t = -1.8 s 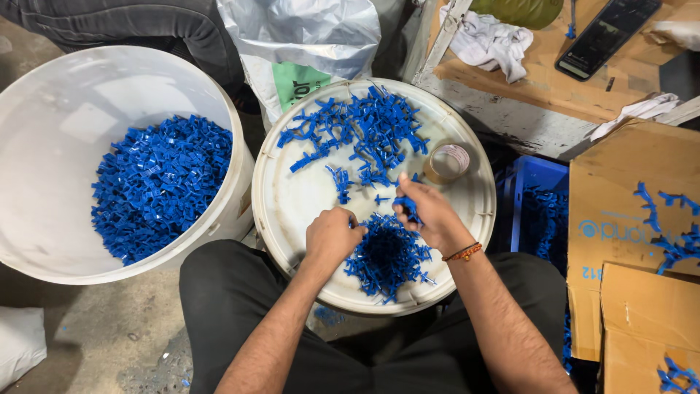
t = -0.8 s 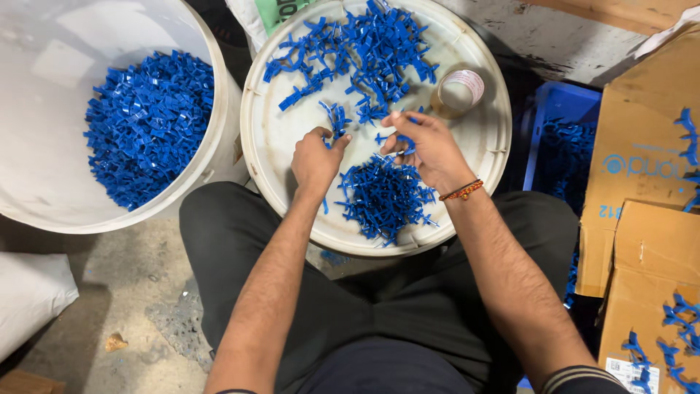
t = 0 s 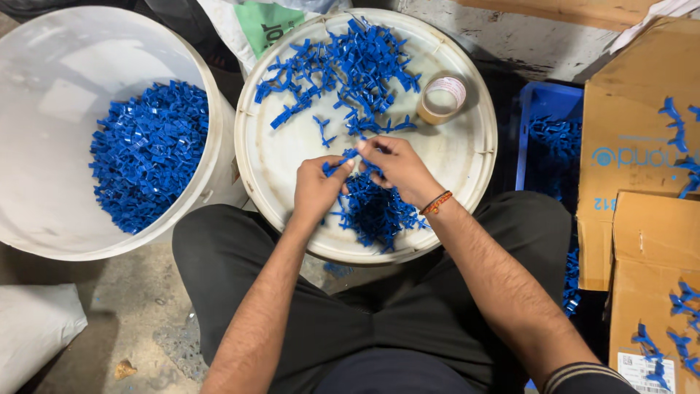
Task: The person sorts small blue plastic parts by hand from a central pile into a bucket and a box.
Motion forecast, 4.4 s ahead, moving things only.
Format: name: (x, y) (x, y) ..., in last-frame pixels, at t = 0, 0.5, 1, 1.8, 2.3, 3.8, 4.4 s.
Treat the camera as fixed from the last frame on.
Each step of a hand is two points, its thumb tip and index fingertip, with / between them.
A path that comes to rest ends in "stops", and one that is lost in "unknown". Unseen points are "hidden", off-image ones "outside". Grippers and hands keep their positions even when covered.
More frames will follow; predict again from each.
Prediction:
handful of blue plastic clips: (373, 167) (392, 154) (397, 161) (387, 158) (398, 170) (351, 187) (343, 179)
left hand: (351, 163)/(353, 166) (356, 194)/(347, 184) (331, 176)/(329, 176) (345, 148)/(346, 153) (364, 172)/(362, 179) (351, 155)/(371, 165) (342, 147)/(359, 155)
right hand: (361, 149)/(358, 158) (383, 128)/(377, 135) (384, 126)/(380, 136) (366, 157)/(365, 152) (382, 183)/(377, 175) (355, 147)/(358, 134) (380, 147)/(376, 118)

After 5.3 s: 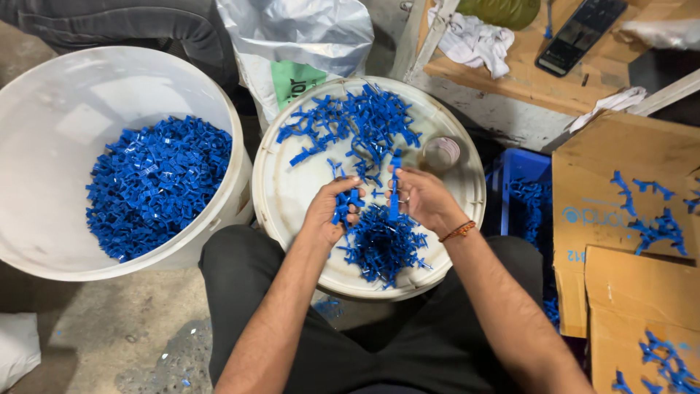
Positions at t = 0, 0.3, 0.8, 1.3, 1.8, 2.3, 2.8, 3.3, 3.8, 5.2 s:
handful of blue plastic clips: (346, 205) (344, 199) (355, 189) (334, 166) (326, 177) (348, 187) (357, 199) (327, 186) (331, 190) (326, 188)
blue plastic sprue with clips: (395, 188) (394, 181) (374, 178) hidden hidden hidden hidden hidden hidden hidden
left hand: (356, 179)/(353, 181) (358, 176)/(355, 175) (366, 162)/(364, 165) (353, 156)/(347, 162) (344, 157)/(339, 159) (363, 167)/(366, 166) (362, 200)/(367, 189) (340, 169)/(341, 165) (350, 173)/(355, 165) (340, 170)/(342, 169)
right hand: (398, 172)/(390, 170) (393, 166)/(386, 163) (375, 172)/(370, 173) (374, 166)/(368, 169) (382, 162)/(379, 169) (383, 159)/(380, 162) (387, 174)/(385, 170) (363, 195)/(364, 192) (364, 179)/(357, 180) (362, 184)/(364, 185)

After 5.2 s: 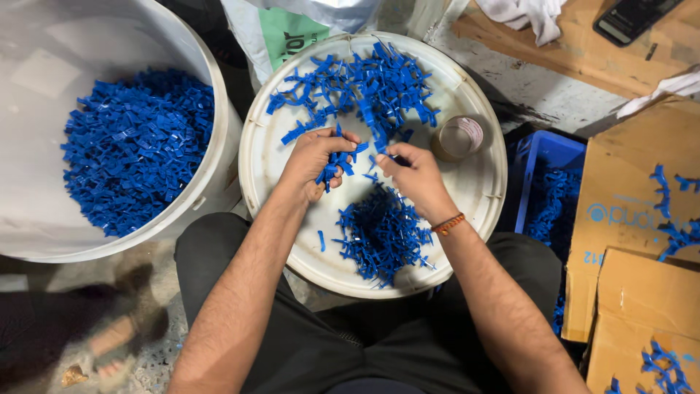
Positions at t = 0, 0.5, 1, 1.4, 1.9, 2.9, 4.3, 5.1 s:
handful of blue plastic clips: (334, 165) (151, 128) hidden hidden hidden hidden hidden hidden
handful of blue plastic clips: hidden hidden hidden hidden (384, 187) (395, 184) (402, 161) (394, 160)
blue plastic sprue with clips: (377, 134) (379, 128) (365, 125) (344, 155) (354, 155) (369, 153) hidden hidden
left hand: (352, 143)/(354, 142) (124, 80)/(144, 92) (274, 113)/(278, 115) (349, 136)/(342, 153) (354, 141)/(351, 153) (366, 156)/(366, 144) (349, 167)/(341, 165) (374, 191)/(369, 187)
right hand: (378, 159)/(380, 160) (384, 152)/(385, 156) (377, 159)/(376, 161) (359, 189)/(359, 189) (379, 156)/(368, 170) (380, 160)/(378, 168) (404, 142)/(392, 134) (378, 155)/(379, 161)

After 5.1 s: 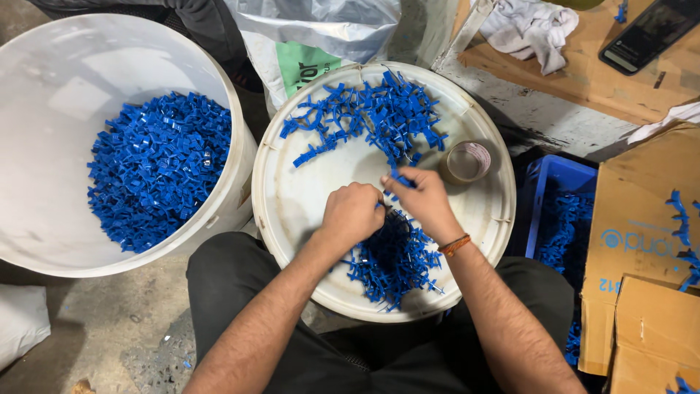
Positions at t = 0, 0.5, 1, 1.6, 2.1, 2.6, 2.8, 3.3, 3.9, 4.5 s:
handful of blue plastic clips: (400, 182) (382, 185) (366, 192) (361, 186) (344, 179) (344, 186) (347, 191) (348, 195) (357, 188) (348, 180)
left hand: (381, 211)/(377, 207) (364, 161)/(386, 178) (371, 167)/(375, 175) (362, 159)/(371, 166) (350, 145)/(350, 160) (357, 156)/(356, 162) (362, 155)/(357, 172) (361, 155)/(360, 172) (372, 158)/(369, 173) (359, 151)/(356, 162)
right hand: (385, 177)/(387, 183) (389, 172)/(383, 163) (430, 144)/(425, 144) (392, 174)/(394, 154) (415, 183)/(416, 179) (406, 186)/(408, 166) (415, 178)/(413, 156) (391, 179)/(381, 173) (382, 183)/(377, 180) (389, 191)/(393, 186)

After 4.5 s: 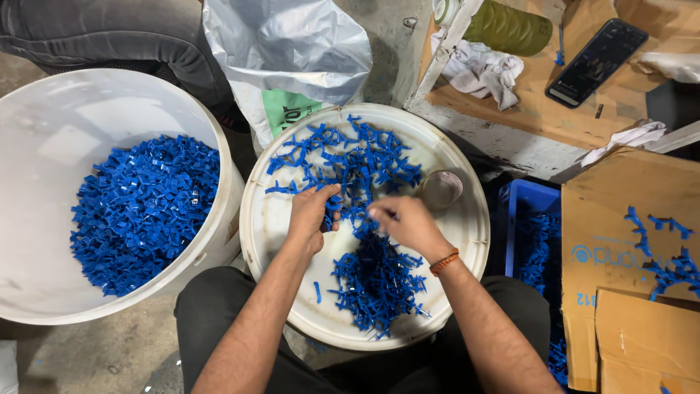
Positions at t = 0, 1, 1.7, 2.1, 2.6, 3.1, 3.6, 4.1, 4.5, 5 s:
handful of blue plastic clips: (330, 211) (329, 213) (333, 206) (340, 218) (344, 214) (349, 213) (330, 221) (348, 235) (349, 236) (306, 211)
left hand: (339, 185)/(337, 195) (335, 185)/(339, 191) (340, 184)/(338, 193) (349, 189)/(356, 198) (356, 191)/(355, 197) (371, 208)/(365, 212) (335, 183)/(347, 198) (350, 204)/(361, 218) (346, 206)/(360, 218) (307, 183)/(312, 197)
right hand: (369, 219)/(372, 215) (365, 226)/(368, 228) (363, 212)/(369, 231) (370, 204)/(364, 218) (369, 208)/(359, 211) (367, 217)/(367, 216) (378, 205)/(372, 202) (409, 175)/(377, 181) (375, 203)/(358, 199) (372, 216)/(375, 207)

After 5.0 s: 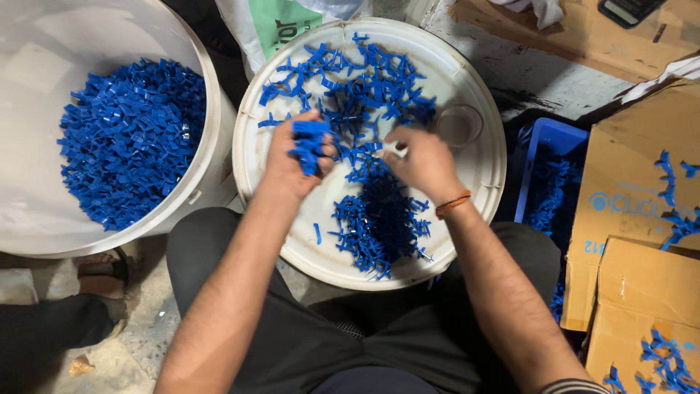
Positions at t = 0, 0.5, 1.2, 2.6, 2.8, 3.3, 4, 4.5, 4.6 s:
handful of blue plastic clips: (310, 144) (121, 99) hidden hidden hidden hidden hidden hidden hidden
handful of blue plastic clips: hidden hidden hidden hidden hidden (324, 144) (338, 172) (338, 162) (342, 160)
left hand: (310, 110)/(316, 127) (62, 73)/(109, 75) (341, 129)/(337, 125) (387, 150)/(385, 162) (375, 142)/(378, 153) (324, 117)/(328, 135) (360, 142)/(348, 145) (340, 120)/(343, 137) (344, 117)/(351, 135)
right hand: (385, 153)/(389, 143) (380, 170)/(385, 151) (379, 172)/(388, 166) (395, 131)/(391, 142) (401, 126)/(395, 136) (379, 173)/(387, 169) (383, 165)/(383, 165) (396, 138)/(389, 133) (393, 141)/(385, 137)

